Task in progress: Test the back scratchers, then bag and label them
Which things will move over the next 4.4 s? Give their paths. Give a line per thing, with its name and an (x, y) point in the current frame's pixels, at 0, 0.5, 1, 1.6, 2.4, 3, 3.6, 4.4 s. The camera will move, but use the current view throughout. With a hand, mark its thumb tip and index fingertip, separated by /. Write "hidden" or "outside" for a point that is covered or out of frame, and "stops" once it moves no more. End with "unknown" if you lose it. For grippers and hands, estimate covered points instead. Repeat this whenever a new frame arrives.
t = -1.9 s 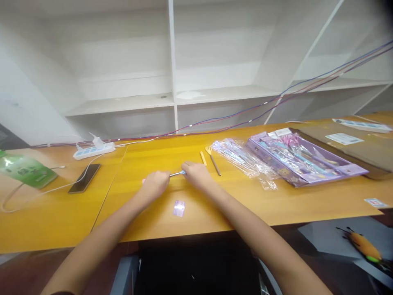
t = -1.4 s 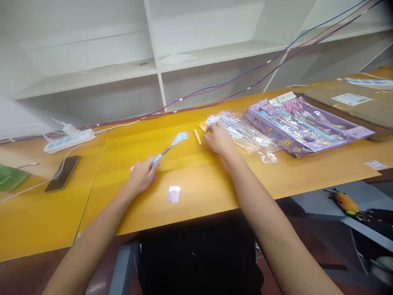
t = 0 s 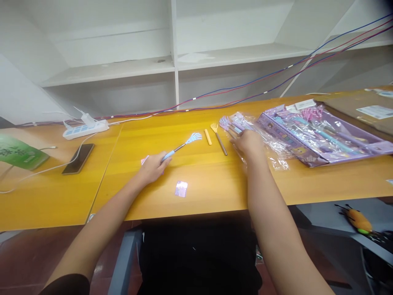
blue telescopic back scratcher: (177, 150) (172, 143) (177, 146) (177, 146) (200, 136) (185, 151) (182, 155) (183, 157)
clear plastic sleeve bag: hidden (224, 131) (184, 145) (174, 131) (139, 124) (120, 136) (128, 136) (138, 140)
left hand: (170, 159)/(164, 165) (166, 154)/(168, 147) (168, 156)/(176, 165) (172, 159)/(179, 162) (159, 147)/(169, 149) (164, 152)/(158, 138) (149, 141)/(157, 144) (162, 149)/(174, 153)
right hand: (231, 139)/(237, 139) (226, 118)/(226, 127) (185, 149)/(183, 146) (186, 142)/(187, 146) (200, 133)/(196, 140) (185, 152)/(184, 160) (184, 155)/(183, 163) (182, 157)/(183, 166)

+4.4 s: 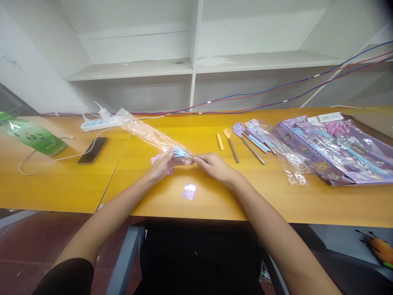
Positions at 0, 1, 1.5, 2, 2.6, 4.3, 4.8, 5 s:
blue telescopic back scratcher: (194, 158) (175, 145) (171, 148) (167, 150) (161, 151) (162, 146) (173, 149) (176, 149)
clear plastic sleeve bag: (152, 137) (131, 131) (135, 144) (140, 143) (155, 149) (157, 143) (170, 146) (173, 144)
left hand: (176, 148)/(186, 154) (165, 139)/(167, 141) (175, 151)/(172, 146) (184, 159)/(182, 159) (190, 174)/(192, 173) unknown
right hand: (193, 158)/(193, 167) (197, 154)/(198, 160) (196, 155)/(196, 154) (192, 161)/(194, 158) (186, 166)/(190, 166) (189, 168)/(188, 169) (188, 170)/(189, 171) (186, 171)/(189, 172)

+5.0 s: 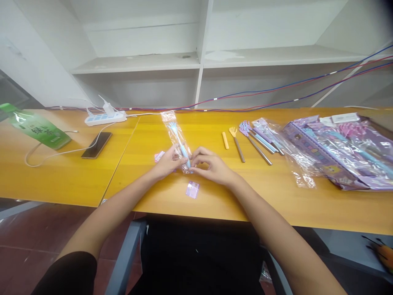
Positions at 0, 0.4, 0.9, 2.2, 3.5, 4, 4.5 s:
blue telescopic back scratcher: (181, 146) (184, 144) (187, 145) (189, 140) (190, 142) (190, 140) (187, 136)
clear plastic sleeve bag: (177, 141) (182, 139) (185, 139) (187, 132) (189, 135) (189, 133) (186, 127)
left hand: (189, 159)/(186, 144) (192, 162)/(189, 152) (190, 158)/(194, 152) (194, 169)/(194, 154) (193, 169)/(191, 162) (192, 169)/(189, 163) (192, 165)/(192, 155)
right hand: (190, 169)/(193, 170) (190, 170)/(191, 171) (189, 172)/(190, 171) (192, 161)/(201, 157) (191, 168)/(189, 174) (192, 168)/(190, 175) (192, 162)/(196, 170)

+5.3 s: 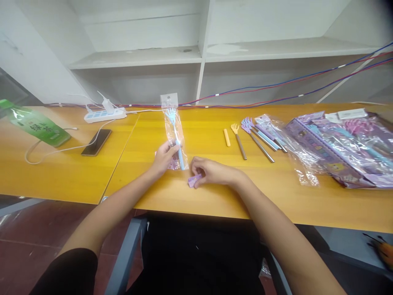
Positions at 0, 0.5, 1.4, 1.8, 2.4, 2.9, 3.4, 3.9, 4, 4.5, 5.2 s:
blue telescopic back scratcher: (177, 140) (183, 147) (189, 163) (191, 170) (184, 190) (185, 192) (186, 197) (185, 194) (185, 195) (185, 201) (185, 201)
clear plastic sleeve bag: (174, 133) (184, 140) (190, 159) (192, 165) (183, 184) (184, 185) (185, 190) (185, 187) (185, 187) (184, 193) (185, 194)
small purple label card: (195, 180) (214, 145) (211, 146) (212, 146) (205, 149) (192, 155) (202, 144) (201, 141) (198, 144) (198, 144) (195, 149)
left hand: (179, 145)/(178, 148) (184, 147)/(182, 154) (194, 166)/(193, 151) (196, 169)/(198, 163) (191, 155)/(190, 153) (189, 161)/(191, 154) (191, 169)/(193, 142) (189, 164)/(195, 142) (188, 161)/(195, 143) (185, 158)/(194, 146) (182, 154)/(194, 146)
right hand: (192, 185)/(196, 177) (206, 144)/(209, 142) (203, 144)/(208, 130) (205, 141)/(208, 145) (203, 144)/(202, 149) (200, 155)/(201, 160) (203, 147)/(207, 151) (206, 145)/(204, 152) (204, 146)/(201, 147) (201, 146)/(204, 145) (200, 150)/(199, 147)

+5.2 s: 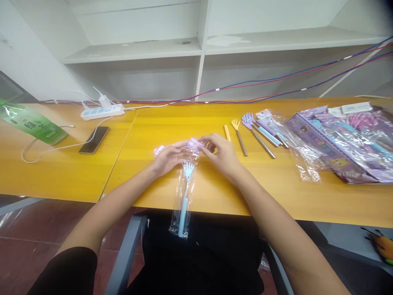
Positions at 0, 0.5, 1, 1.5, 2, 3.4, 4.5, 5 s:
small purple label card: (195, 146) (192, 150) (191, 153) (190, 155) (190, 156) (194, 155) stops
left hand: (181, 152)/(194, 142) (182, 152)/(194, 143) (183, 153)/(195, 142) (184, 154)/(195, 141) (188, 158)/(194, 142) (194, 155)/(192, 151) (194, 159)/(188, 155) (192, 158)/(187, 154)
right hand: (199, 147)/(199, 144) (200, 148)/(195, 147) (200, 150)/(193, 150) (198, 154)/(193, 154) (197, 156)/(192, 154) (198, 154)/(196, 155) (191, 158)/(200, 162) (192, 158)/(201, 165)

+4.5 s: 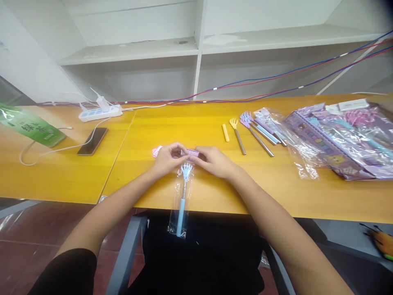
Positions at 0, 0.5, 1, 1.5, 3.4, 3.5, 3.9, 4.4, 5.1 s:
blue telescopic back scratcher: (183, 198) (185, 199) (189, 198) (191, 199) hidden hidden (392, 137) stops
clear plastic sleeve bag: (182, 193) (184, 194) (188, 194) (191, 194) hidden hidden (392, 131) stops
small purple label card: (192, 154) (193, 155) (192, 156) (191, 156) hidden hidden outside stops
yellow-claw metal back scratcher: (238, 137) (238, 137) (238, 137) (238, 137) (238, 137) (238, 137) (239, 136) (229, 145) (189, 143)
yellow handle grip: (225, 133) (225, 133) (225, 133) (225, 133) (225, 133) (225, 133) (225, 133) (221, 132) (194, 140)
left hand: (192, 159)/(186, 155) (191, 157)/(185, 154) (190, 157)/(185, 154) (185, 158)/(186, 154) (177, 153)/(178, 150) (176, 152)/(178, 149) (173, 151)/(176, 149) (176, 156)/(180, 153) (189, 156)/(185, 145)

